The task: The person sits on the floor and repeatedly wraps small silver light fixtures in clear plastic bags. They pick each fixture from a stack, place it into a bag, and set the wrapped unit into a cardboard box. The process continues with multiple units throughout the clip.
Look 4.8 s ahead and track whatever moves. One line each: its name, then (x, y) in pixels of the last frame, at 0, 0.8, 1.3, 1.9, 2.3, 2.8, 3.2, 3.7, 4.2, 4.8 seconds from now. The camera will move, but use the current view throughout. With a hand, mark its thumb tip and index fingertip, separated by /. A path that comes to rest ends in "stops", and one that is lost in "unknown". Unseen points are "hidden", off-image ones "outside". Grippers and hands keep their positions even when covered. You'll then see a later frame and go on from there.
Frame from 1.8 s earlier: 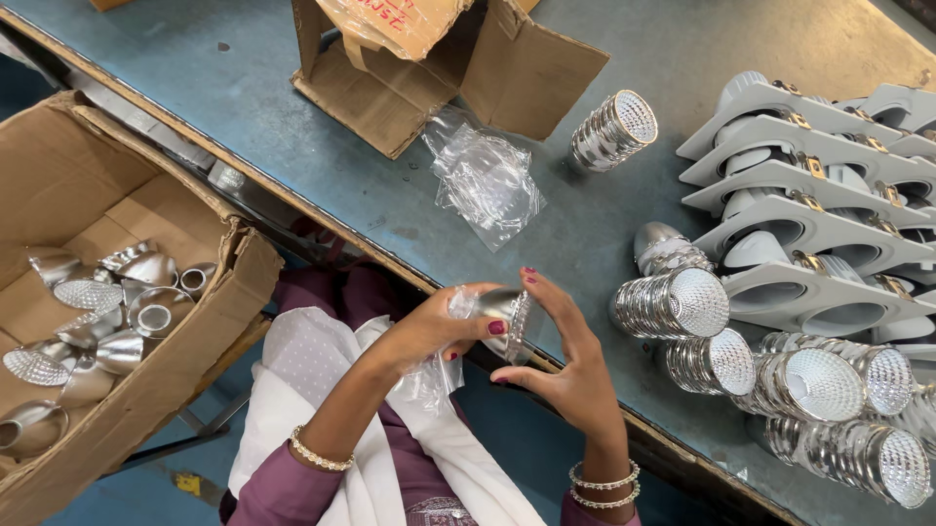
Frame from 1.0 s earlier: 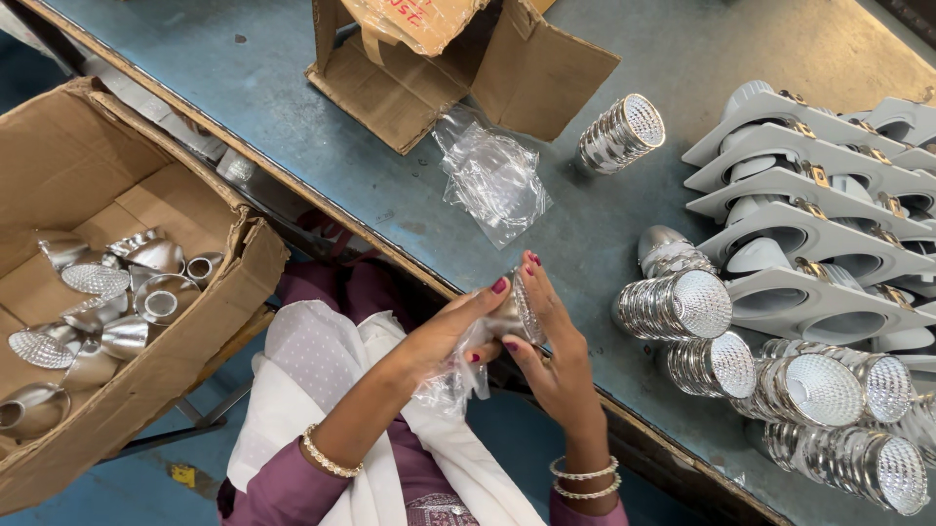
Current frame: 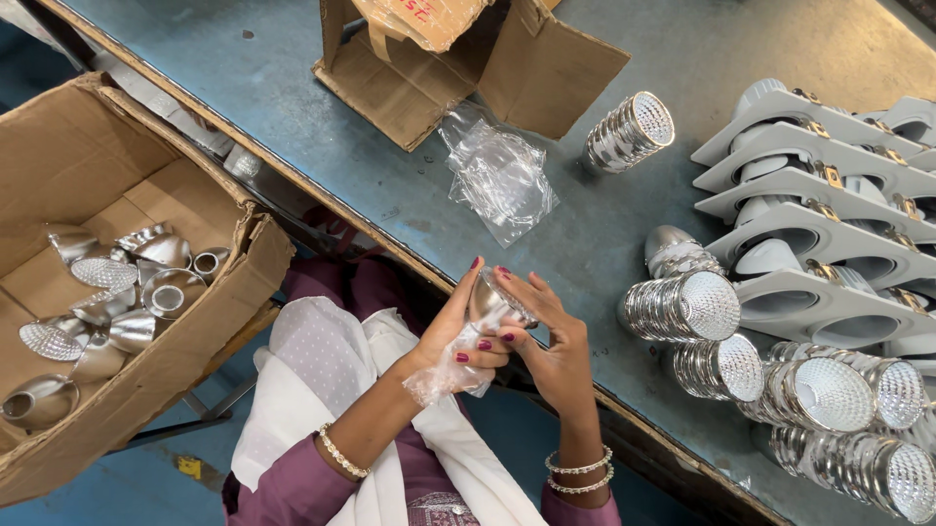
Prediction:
silver reflector cup: (500, 302) (280, 214) (182, 252) (16, 315) stops
bunch of crumpled clear plastic bags: (450, 368) (288, 282) (40, 320) (403, 291) (423, 296) (448, 300) (469, 312) (469, 323) (468, 325) (437, 296)
small clear plastic bag: hidden hidden hidden hidden (510, 192) (547, 220) (536, 247) (527, 252) (512, 250) (479, 252)
left hand: (472, 258)/(504, 331) (230, 214)/(285, 231) (71, 292)/(61, 307) (427, 230)/(433, 228) (453, 233)/(452, 242) (471, 244)/(474, 240) (503, 265)/(503, 264) (500, 273)/(492, 281) (492, 272)/(488, 282) (436, 247)/(442, 240)
right hand: (496, 329)/(501, 277) (515, 278)/(527, 247) (503, 223)/(525, 193) (514, 224)/(524, 217) (489, 215)/(507, 207) (562, 240)/(548, 238) (570, 275)/(566, 266) (559, 278)/(564, 282) (559, 281)/(544, 267) (572, 291)/(563, 294)

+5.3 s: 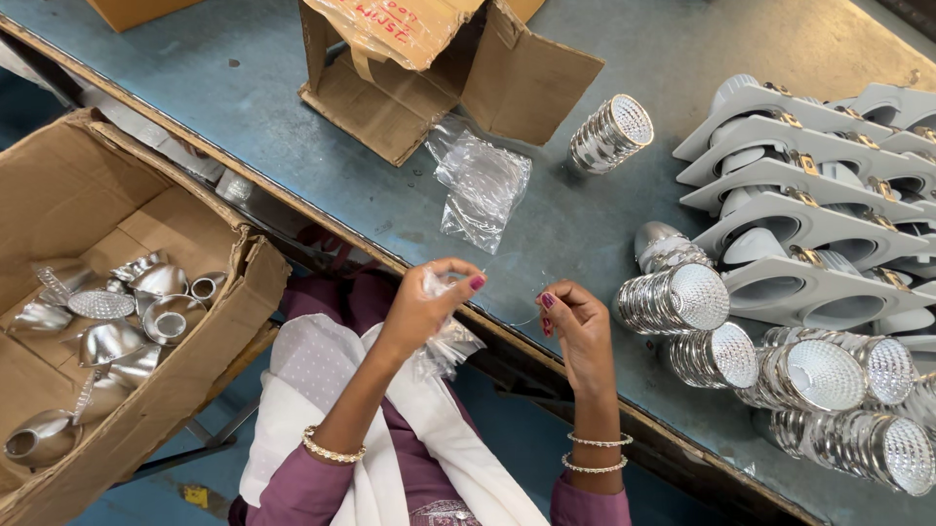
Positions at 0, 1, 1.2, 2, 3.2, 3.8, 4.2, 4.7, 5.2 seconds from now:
silver reflector cup: (696, 297) (696, 297) (697, 293) (600, 310) (491, 330) (493, 330) (488, 324) (484, 307) (483, 308)
bunch of crumpled clear plastic bags: (443, 333) (451, 364) (448, 350) (471, 348) (442, 358) stops
left hand: (477, 284)/(479, 281) (494, 334)/(455, 346) (485, 313)/(449, 327) (502, 309)/(521, 292) (495, 346)/(506, 334) (494, 346)/(504, 332) (494, 336)/(499, 332) (472, 290)/(483, 314) (455, 281)/(489, 333)
right hand: (548, 299)/(541, 304) (693, 309)/(759, 250) (683, 315)/(720, 255) (599, 351)/(621, 266) (507, 370)/(521, 288) (501, 370)/(512, 289) (498, 364)/(507, 285) (473, 329)/(490, 272) (481, 335)/(488, 284)

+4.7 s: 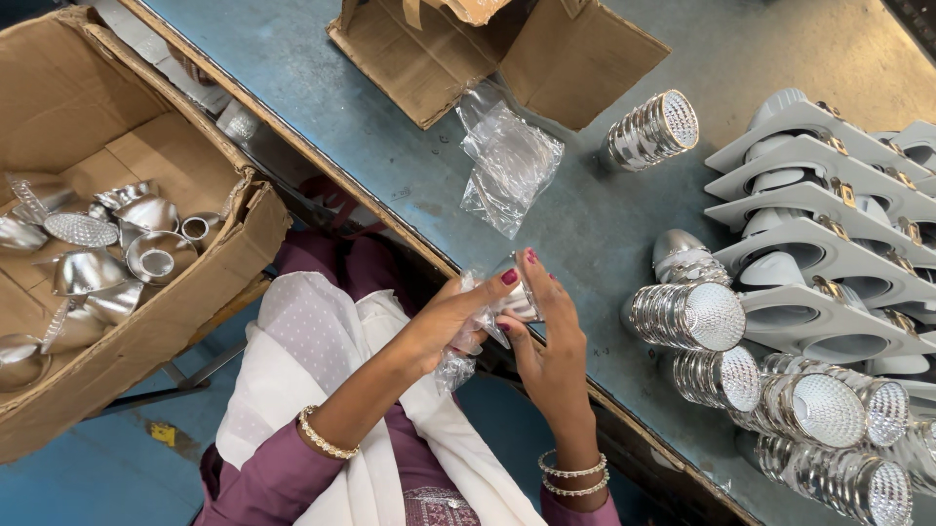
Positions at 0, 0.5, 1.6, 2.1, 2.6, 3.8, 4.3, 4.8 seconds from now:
silver reflector cup: (513, 297) (513, 297) (65, 215) (58, 229) (51, 244) stops
bunch of crumpled clear plastic bags: (461, 348) (456, 346) (91, 238) (120, 227) (440, 297) (450, 290) (456, 306) (503, 359)
small clear plastic bag: (499, 202) (499, 202) (500, 193) (537, 206) (507, 272) (496, 264) hidden hidden
clear round lens disc: hidden hidden hidden hidden hidden (537, 281) (540, 305) (581, 342)
left hand: (503, 276)/(505, 301) (486, 264)/(508, 321) (138, 219)/(39, 206) (145, 181)/(92, 175) (481, 272)/(473, 284) (480, 256)/(479, 267) (487, 282)/(496, 267) (540, 320)/(543, 325)
right hand: (499, 317)/(527, 260) (507, 325)/(518, 271) (487, 230)/(506, 195) (582, 222)/(575, 215) (567, 286)/(564, 275) (570, 296)/(562, 294) (580, 299)/(568, 296) (588, 381)/(589, 268)

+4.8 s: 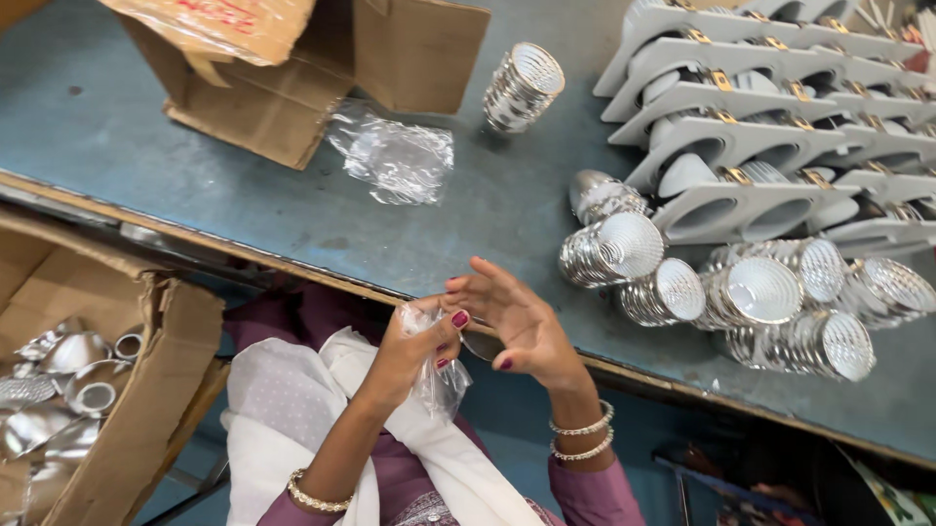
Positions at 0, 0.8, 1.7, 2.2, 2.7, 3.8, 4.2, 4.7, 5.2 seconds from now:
silver reflector cup: (629, 245) (632, 238) (465, 321) (463, 337) (464, 343) (452, 335) stops
bunch of crumpled clear plastic bags: (437, 368) (403, 358) (403, 376) (398, 385) stops
left hand: (459, 317)/(467, 320) (426, 299)/(430, 304) (452, 340)/(466, 312) (445, 338)/(447, 351) (438, 329)/(445, 349) (447, 338)/(444, 347) (450, 341)/(443, 349) (448, 342)/(445, 347) (441, 331)/(444, 344)
right hand: (496, 367)/(474, 255) (606, 268)/(633, 198) (457, 377)/(463, 280) (456, 410)/(452, 297) (462, 426)/(445, 307) (462, 399)/(449, 297) stops

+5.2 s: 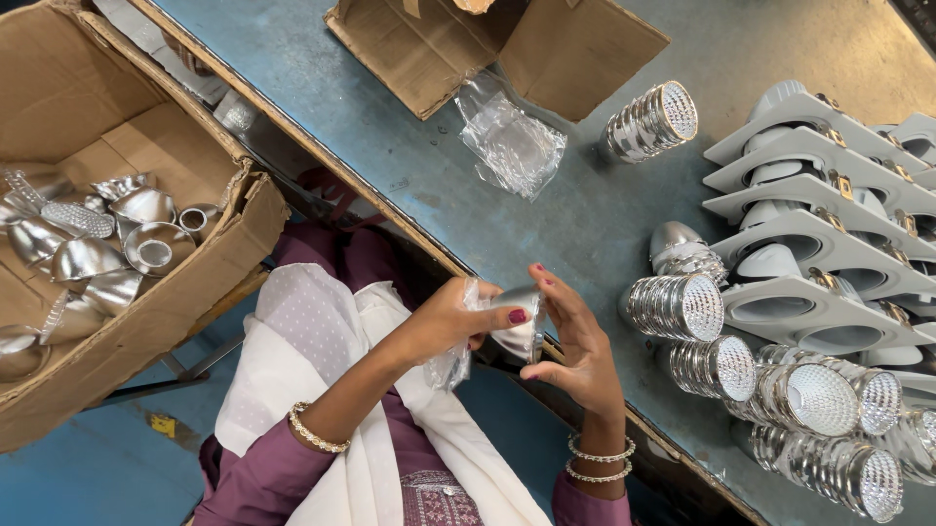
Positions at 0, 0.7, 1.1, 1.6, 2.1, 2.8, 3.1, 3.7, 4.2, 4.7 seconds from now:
silver reflector cup: (516, 321) (507, 299) (506, 301) (505, 304) (497, 295) (496, 299) (493, 299) (286, 182) hidden hidden
bunch of crumpled clear plastic bags: (450, 351) (447, 351) (443, 351) (444, 354) (444, 353) (446, 360) (434, 363) (269, 260) (172, 270) (66, 282)
left hand: (520, 315)/(508, 328) (498, 277)/(496, 306) (496, 271)/(495, 304) (495, 279)/(490, 308) (479, 257)/(501, 287) (487, 260)/(509, 304) (468, 244)/(506, 312) (279, 195)/(278, 194) (65, 254)/(11, 278) (71, 215)/(84, 232)
right hand: (520, 379)/(540, 282) (531, 321)/(511, 268) (540, 317)/(513, 273) (532, 329)/(515, 274) (505, 320)/(508, 270) (495, 318)/(506, 274) (512, 320)/(505, 281) (581, 303)/(594, 275) (622, 227)/(629, 209) (549, 156)/(574, 137)

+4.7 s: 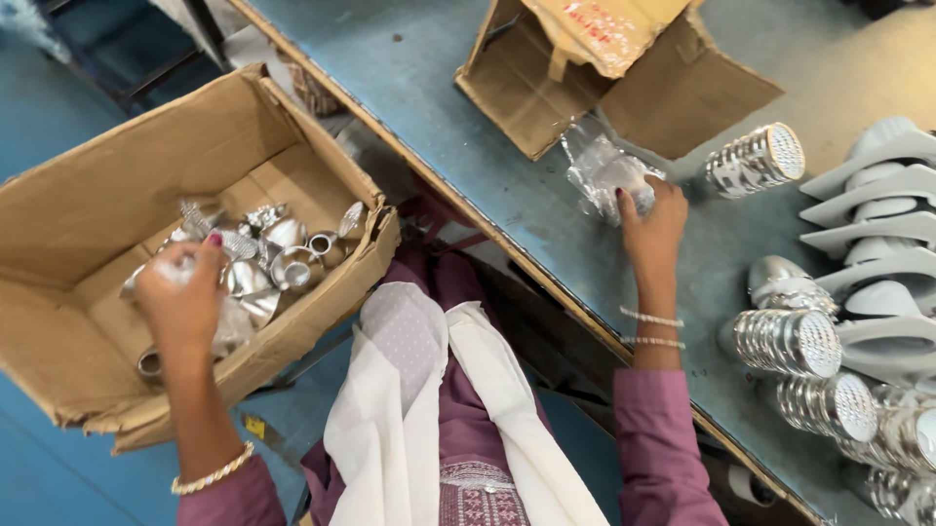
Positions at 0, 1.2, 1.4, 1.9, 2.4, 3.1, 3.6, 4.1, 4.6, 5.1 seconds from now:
silver reflector cup: (815, 345) (815, 345) (815, 345) (815, 345) (815, 345) (815, 345) (800, 349) (668, 343) (598, 337) (609, 357)
bunch of crumpled clear plastic bags: (205, 300) (525, 325) (510, 325) (530, 312) (540, 339) (566, 358) (562, 357) (594, 390) (555, 386) (550, 395)
small clear plastic bag: (620, 187) (605, 291) (581, 295) (579, 291) hidden hidden hidden hidden hidden hidden
left hand: (214, 243)/(221, 258) (581, 313)/(574, 318) (547, 284)/(540, 298) (546, 272)/(548, 281) (571, 294)/(577, 291) (609, 319)/(610, 318) (601, 315)/(605, 318) (649, 370)/(650, 309) (621, 357)/(627, 324) (615, 365)/(609, 359)
right hand: (620, 193)/(645, 174) (622, 268)/(620, 269) (628, 293)/(624, 301) (626, 307)/(632, 292) (649, 313)/(653, 297) (787, 361)/(867, 316) (798, 371)/(836, 312) (705, 390)/(728, 313) (642, 390)/(670, 311) (628, 412)/(659, 322)

